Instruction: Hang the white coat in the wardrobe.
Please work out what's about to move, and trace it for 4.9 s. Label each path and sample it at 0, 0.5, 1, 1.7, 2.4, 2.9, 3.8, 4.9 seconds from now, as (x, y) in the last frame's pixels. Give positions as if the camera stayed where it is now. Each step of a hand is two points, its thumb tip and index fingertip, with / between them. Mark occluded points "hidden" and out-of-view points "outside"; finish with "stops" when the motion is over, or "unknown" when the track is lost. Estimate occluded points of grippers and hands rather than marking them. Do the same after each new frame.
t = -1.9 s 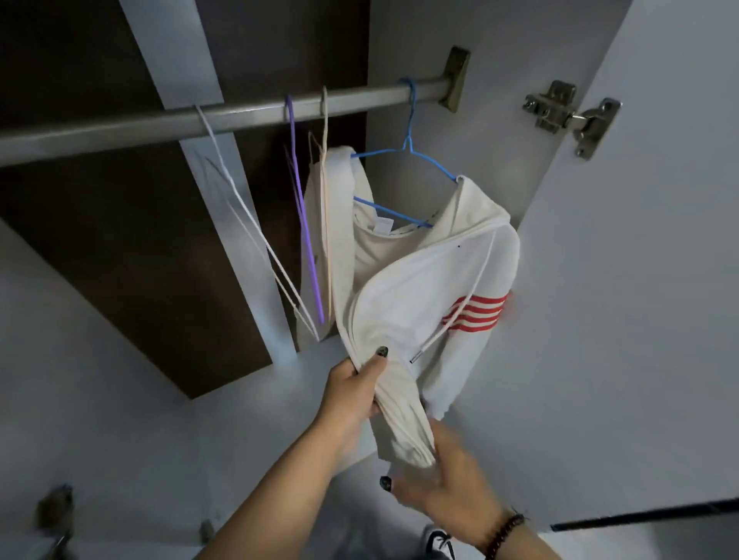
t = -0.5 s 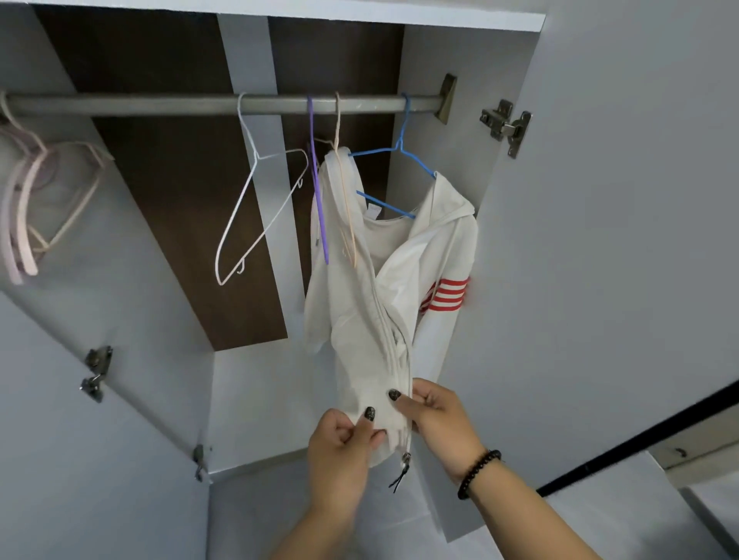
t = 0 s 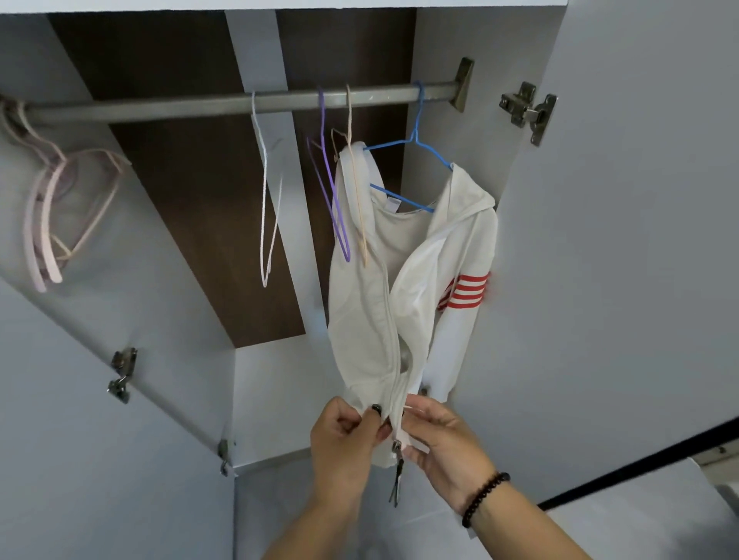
white zip-up coat with red stripes: (398, 298) (407, 282) (404, 278) (412, 281) (412, 282) (414, 284) (387, 278) (350, 265)
left hand: (374, 413)/(359, 429) (395, 409)/(408, 396) (385, 397)/(399, 383) (405, 399)/(403, 382) (411, 404)/(413, 389) (398, 403)/(406, 388) (340, 389)/(339, 378) (305, 351)/(300, 352)
right hand: (393, 422)/(389, 406) (404, 415)/(393, 435) (419, 432)/(410, 421) (428, 426)/(418, 396) (430, 407)/(417, 385) (415, 402)/(410, 400) (374, 352)/(378, 357) (322, 329)/(316, 334)

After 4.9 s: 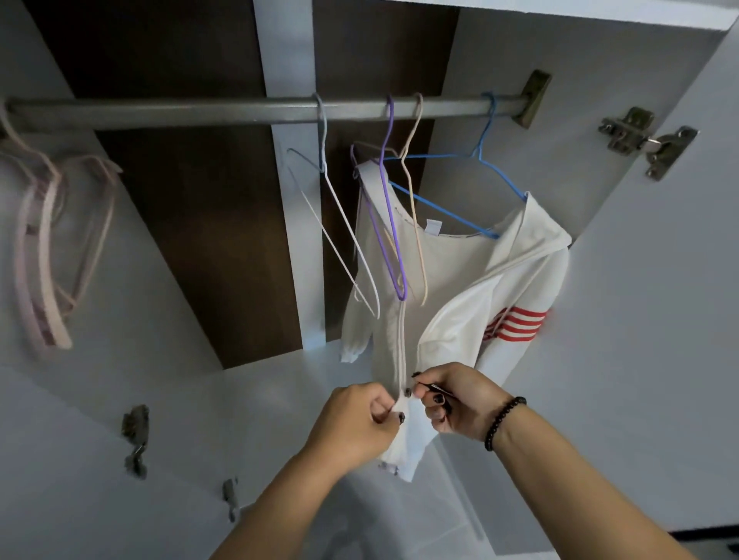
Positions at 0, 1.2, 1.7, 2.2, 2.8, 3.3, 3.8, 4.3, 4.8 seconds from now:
white zip-up coat with red stripes: (445, 309) (352, 443) (376, 413) (374, 423) (421, 441) (429, 432) (382, 414) (414, 428) (433, 419)
left hand: (398, 414)/(395, 418) (361, 334)/(357, 363) (362, 318)/(347, 355) (381, 337)/(346, 353) (403, 321)/(400, 357) (435, 305)/(408, 341) (375, 290)/(332, 322) (384, 311)/(388, 336) (418, 307)/(403, 343)
right hand: (414, 386)/(415, 395) (379, 342)/(388, 377) (426, 361)/(420, 384) (432, 333)/(436, 356) (448, 302)/(451, 332) (466, 322)/(473, 358) (470, 336)/(468, 365) (413, 301)/(423, 325) (467, 325)/(481, 355)

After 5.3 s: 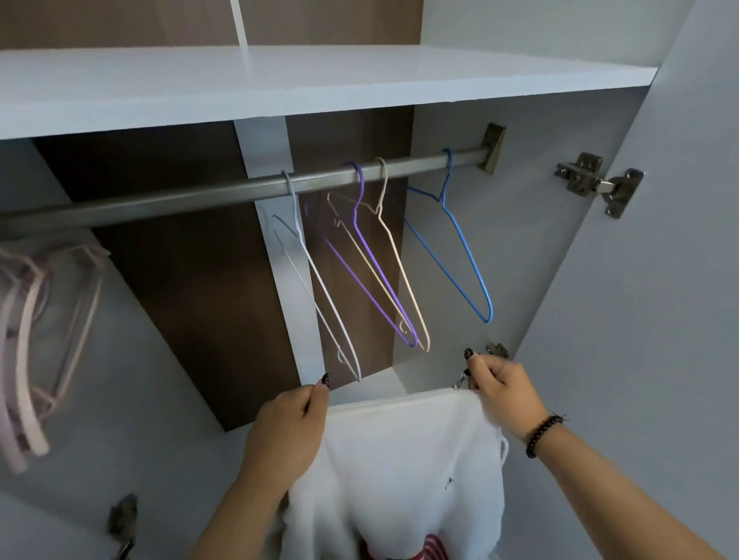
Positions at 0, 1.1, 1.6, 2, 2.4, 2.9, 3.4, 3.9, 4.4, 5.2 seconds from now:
white zip-up coat with red stripes: (395, 479) (402, 483) (408, 488) (429, 458) (435, 485) (467, 451) (421, 415) (460, 429) (498, 389) (457, 355)
blue wire hanger: (450, 240) (450, 240) (450, 240) (450, 240) (450, 240) (450, 240) (450, 240) (450, 240) (450, 240) (429, 230)
left hand: (320, 379)/(320, 420) (368, 364)/(358, 406) (401, 392)/(378, 435) (376, 378)/(384, 392) (434, 409)/(444, 401) (445, 355)/(453, 361) (390, 377)/(360, 341) (430, 385)/(408, 342) (430, 346)/(431, 344) (416, 284)/(423, 304)
right hand: (469, 353)/(486, 385) (445, 398)/(444, 434) (412, 408)/(419, 425) (424, 393)/(417, 395) (435, 442)/(414, 429) (470, 447)/(494, 438) (489, 348)/(472, 337) (479, 327)/(451, 305) (520, 317)/(501, 308) (429, 208)/(427, 207)

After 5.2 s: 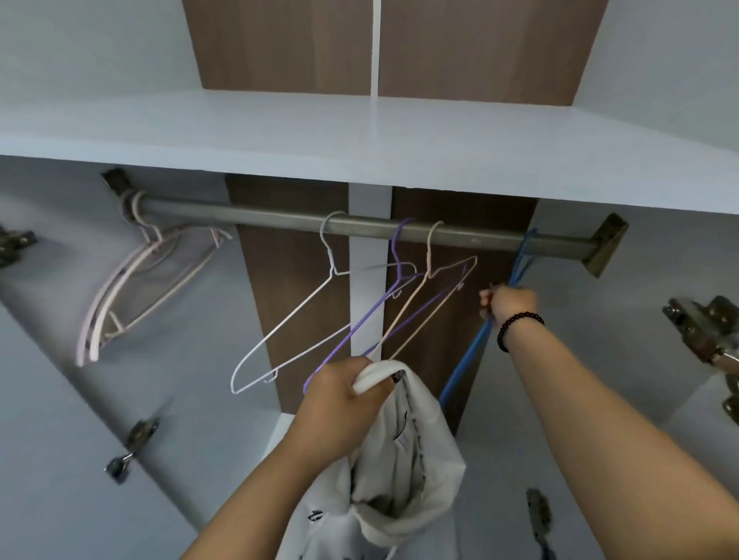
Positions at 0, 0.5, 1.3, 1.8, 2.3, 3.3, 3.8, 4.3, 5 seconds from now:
white zip-up coat with red stripes: (381, 479) (325, 502) outside outside outside outside outside outside outside
blue wire hanger: (487, 318) (509, 364) outside outside outside outside outside outside outside
left hand: (388, 374)/(373, 399) (320, 383)/(314, 411) (67, 479)/(76, 488) outside outside outside outside outside outside
right hand: (496, 293)/(490, 291) (524, 310)/(503, 325) outside outside outside outside outside outside/(259, 558) (270, 541)/(237, 510)

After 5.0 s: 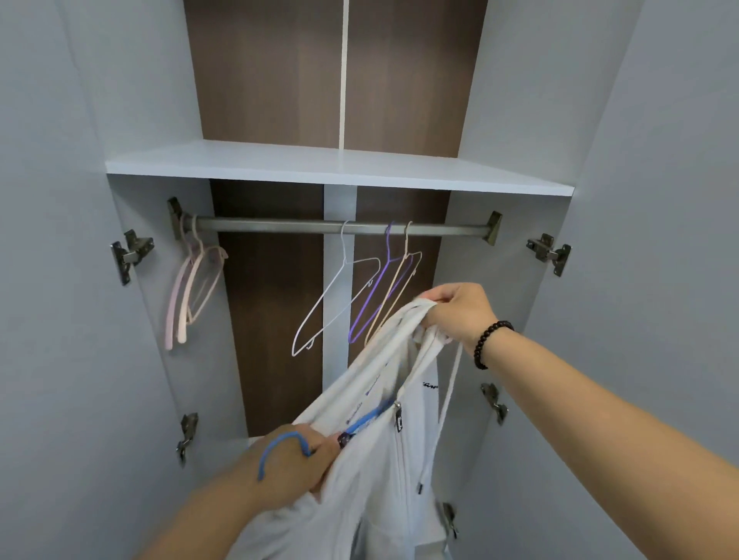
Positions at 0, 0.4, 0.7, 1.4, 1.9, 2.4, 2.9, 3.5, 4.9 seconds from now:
white zip-up coat with red stripes: (369, 462) (367, 488) (366, 488) (384, 460) (401, 494) (394, 496) (424, 486) (505, 416) (444, 359)
blue wire hanger: (337, 441) (351, 408) (375, 403) (386, 350) (409, 394) (408, 406) (470, 381) (500, 308) (454, 269)
peach wire hanger: (396, 286) (396, 286) (396, 286) (396, 286) (396, 286) (396, 286) (396, 286) (396, 286) (421, 282)
left hand: (337, 438)/(296, 469) (373, 415)/(348, 422) (389, 396)/(388, 414) (361, 363)/(353, 357) (383, 372)/(382, 355) (351, 395)/(346, 386) (388, 417)/(388, 404) (388, 360)/(393, 349) (414, 320)/(419, 316)
right hand: (426, 322)/(412, 311) (396, 364)/(391, 348) (410, 392)/(406, 400) (438, 366)/(425, 378) (413, 395)/(406, 415) (425, 397)/(415, 421) (480, 372)/(471, 388) (504, 307)/(497, 311) (409, 262)/(421, 251)

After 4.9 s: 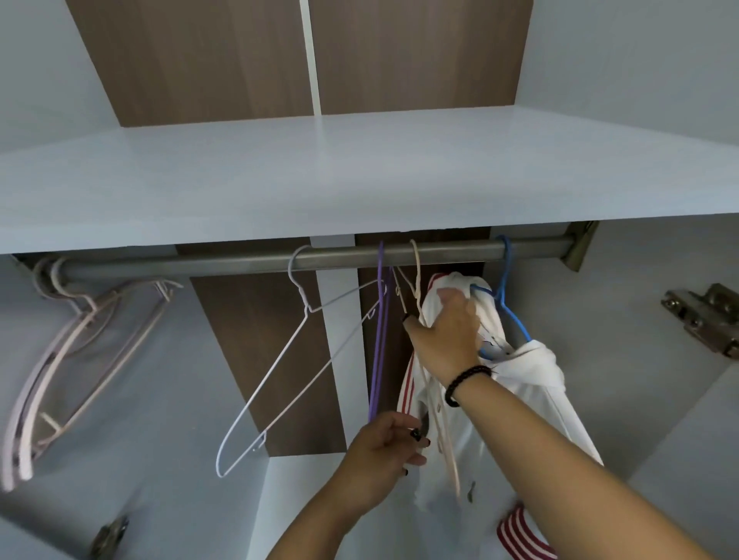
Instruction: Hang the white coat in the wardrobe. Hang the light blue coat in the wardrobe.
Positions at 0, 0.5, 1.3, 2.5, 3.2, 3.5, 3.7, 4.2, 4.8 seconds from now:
peach wire hanger: (430, 358) (440, 370) outside hidden hidden hidden hidden hidden hidden
left hand: (411, 435)/(423, 426) (350, 481)/(364, 469) outside unknown
right hand: (410, 317)/(436, 291) (442, 310)/(422, 313) outside unknown

